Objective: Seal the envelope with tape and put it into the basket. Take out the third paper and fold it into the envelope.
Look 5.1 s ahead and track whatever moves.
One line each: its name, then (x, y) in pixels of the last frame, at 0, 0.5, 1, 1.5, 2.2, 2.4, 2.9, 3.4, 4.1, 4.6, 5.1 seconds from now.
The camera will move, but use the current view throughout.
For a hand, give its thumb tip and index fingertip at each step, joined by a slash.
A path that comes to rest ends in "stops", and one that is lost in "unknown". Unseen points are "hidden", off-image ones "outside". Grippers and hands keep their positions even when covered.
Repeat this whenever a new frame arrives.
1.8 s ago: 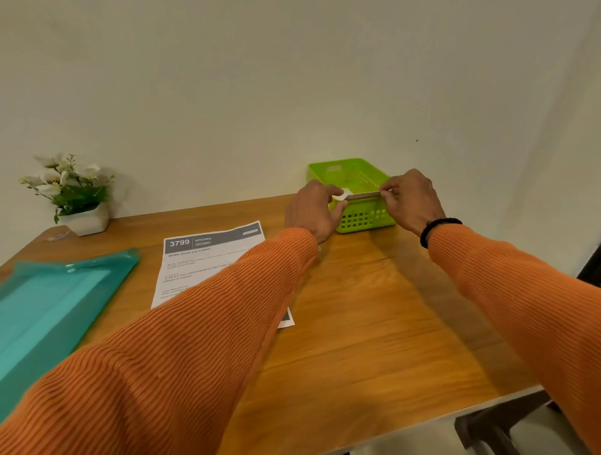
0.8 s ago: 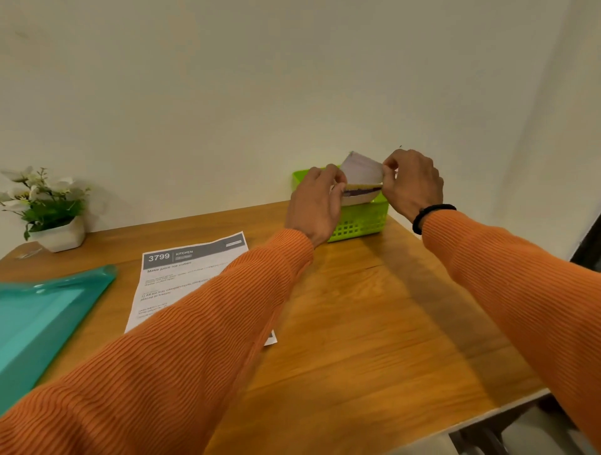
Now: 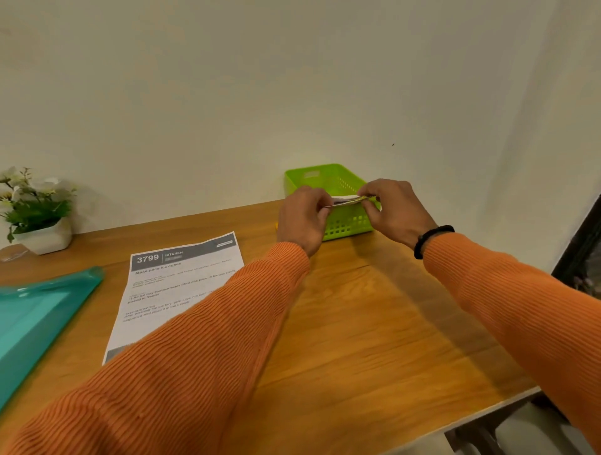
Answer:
white envelope: (347, 200) (329, 206) stops
white envelope: hidden hidden hidden hidden hidden hidden hidden outside outside (23, 377) outside
teal plastic folder: (26, 324) (26, 324) (26, 324) (26, 324) outside outside outside outside outside outside outside
left hand: (327, 211)/(329, 208) (299, 210)/(292, 206) (131, 273)/(116, 261) (6, 316)/outside outside outside outside outside outside (10, 299)/(11, 289) (51, 295)/(49, 273)
right hand: (367, 201)/(361, 195) (336, 208)/(339, 196) (199, 281)/(205, 265) (44, 297)/(48, 294) (20, 290)/(26, 290) (7, 292)/(14, 288) (10, 288)/(11, 287) (4, 225)/outside (79, 178)/(57, 178) (128, 271)/(122, 263) (164, 249)/(166, 243)

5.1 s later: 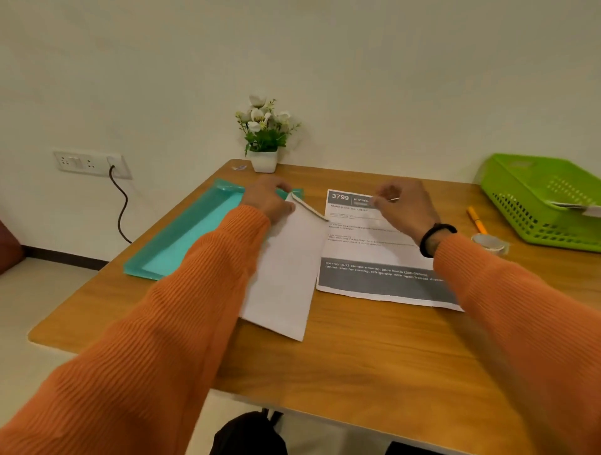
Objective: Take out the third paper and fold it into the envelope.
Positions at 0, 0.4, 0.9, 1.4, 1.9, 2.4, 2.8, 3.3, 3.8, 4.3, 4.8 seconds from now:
printed paper sheet: (378, 244) (387, 245) (394, 242) (388, 235) (382, 255) (382, 251) (375, 259) (379, 248) (384, 236) (381, 227) (379, 230)
left hand: (294, 207)/(291, 189) (367, 223)/(356, 208) (362, 214)/(348, 197) (353, 185)/(354, 187) (344, 211)/(341, 200) (335, 206)/(336, 197) (323, 207)/(338, 201) (328, 205)/(338, 196) (350, 213)/(344, 201) (336, 204)/(341, 197) (331, 213)/(345, 195)
right hand: (375, 198)/(376, 194) (398, 221)/(413, 207) (438, 212)/(434, 198) (439, 212)/(445, 199) (427, 220)/(433, 210) (431, 220)/(435, 209) (433, 221)/(428, 212) (416, 212)/(422, 209) (419, 212)/(429, 207) (427, 214)/(428, 206) (417, 209)/(423, 200)

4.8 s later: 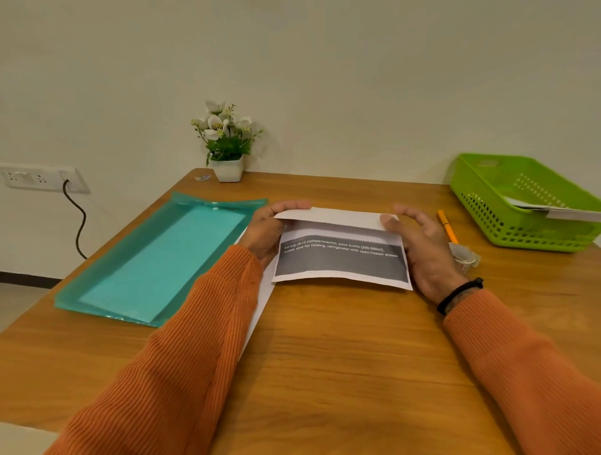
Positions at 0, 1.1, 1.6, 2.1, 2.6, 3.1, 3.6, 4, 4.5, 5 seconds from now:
printed paper sheet: (342, 244) (349, 216) (348, 223) (354, 224) (355, 229) (380, 211) (354, 214) (342, 186) (373, 200) (382, 193)
left hand: (295, 225)/(308, 206) (278, 181)/(290, 206) (305, 213)/(291, 179) (340, 220)/(340, 218) (341, 224)/(341, 222) (304, 199)/(305, 190) (322, 202)/(321, 199) (300, 182)/(301, 182) (329, 202)/(326, 199) (337, 228)/(332, 221)
right hand: (381, 219)/(389, 208) (415, 222)/(408, 219) (384, 224)/(387, 210) (379, 223)/(375, 217) (370, 228)/(368, 223) (402, 209)/(397, 209) (397, 210)/(394, 211) (419, 201)/(416, 207) (363, 232)/(358, 232) (378, 216)/(374, 220)

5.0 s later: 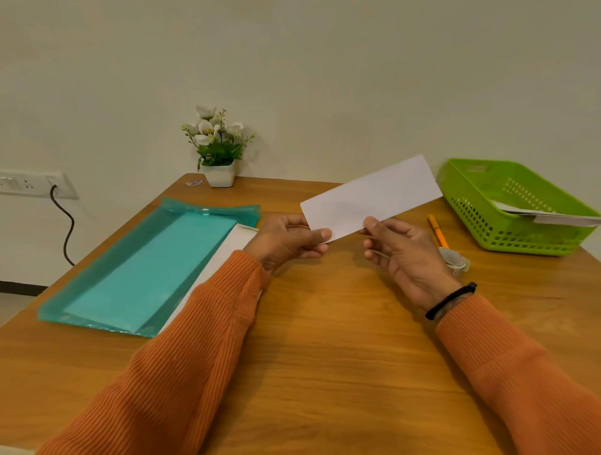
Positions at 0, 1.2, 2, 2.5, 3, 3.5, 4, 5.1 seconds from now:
white envelope: (207, 275) (207, 275) (207, 275) (241, 296) (261, 257) (266, 220) (276, 230) (294, 232)
printed paper sheet: (373, 199) (329, 203) (341, 226) (353, 213) (370, 216) (359, 209) (358, 213) (388, 242)
left hand: (328, 233)/(323, 226) (294, 216)/(288, 208) (296, 215)/(295, 193) (277, 248)/(227, 226) (279, 207)/(280, 184) (322, 204)/(332, 202) (341, 225)/(349, 201) (347, 258)/(329, 187)
right hand: (369, 222)/(365, 226) (427, 209)/(428, 206) (355, 256)/(370, 218) (376, 232)/(378, 222) (398, 231)/(394, 216) (341, 239)/(361, 226) (361, 235)/(358, 249) (367, 230)/(369, 226)

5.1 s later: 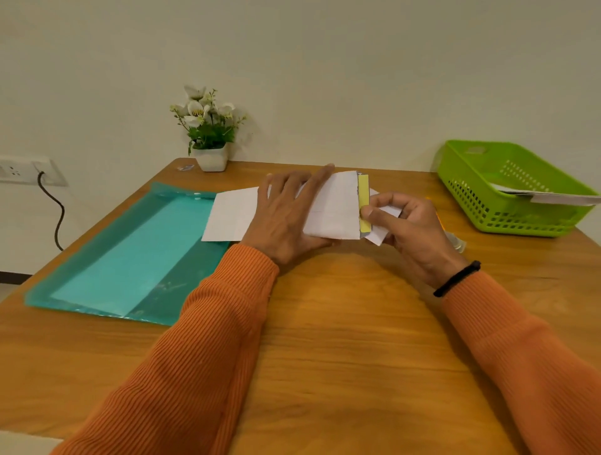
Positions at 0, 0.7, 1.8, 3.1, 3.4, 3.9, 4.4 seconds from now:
white envelope: (282, 208) (297, 211) (259, 186) (251, 188) (260, 192) (275, 199) (272, 199)
printed paper sheet: (382, 223) (385, 234) (386, 185) (384, 191) (381, 197) (359, 201) (356, 198)
left hand: (340, 240)/(322, 167) (343, 243)/(348, 173) (298, 206)/(289, 156) (304, 211)/(285, 152) (313, 218)/(301, 159) (320, 226)/(320, 168) (320, 224)/(316, 166)
right hand: (361, 212)/(364, 207) (356, 222)/(355, 207) (423, 192)/(410, 179) (422, 193)/(422, 183) (417, 197)/(416, 187) (386, 200)/(400, 173) (385, 205)/(391, 195)

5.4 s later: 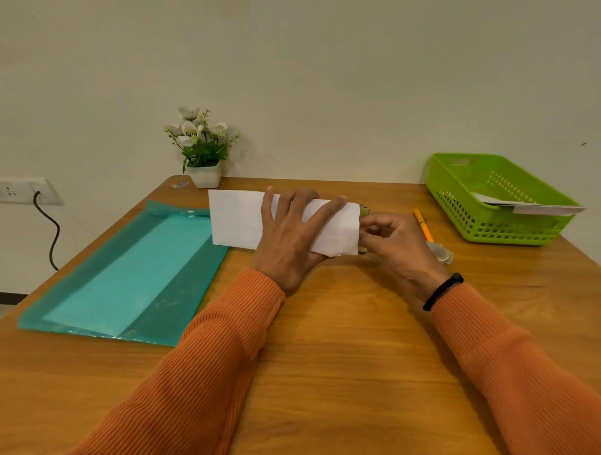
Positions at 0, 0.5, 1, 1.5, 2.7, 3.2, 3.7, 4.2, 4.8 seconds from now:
white envelope: (285, 222) (290, 224) (282, 221) (280, 220) (329, 227) (347, 310) (347, 324) (352, 320) (326, 265)
left hand: (334, 252)/(335, 194) (345, 256)/(346, 203) (342, 247)/(337, 193) (349, 257)/(337, 186) (326, 201)/(322, 202) (322, 202)/(318, 230) (335, 236)/(333, 243) (319, 236)/(322, 252) (273, 199)/(274, 197)
right hand: (352, 236)/(348, 224) (348, 239)/(345, 230) (356, 216)/(356, 219) (341, 235)/(347, 217) (387, 199)/(397, 194) (349, 242)/(347, 222) (339, 240)/(345, 238) (353, 244)/(346, 221) (340, 269)/(334, 250)

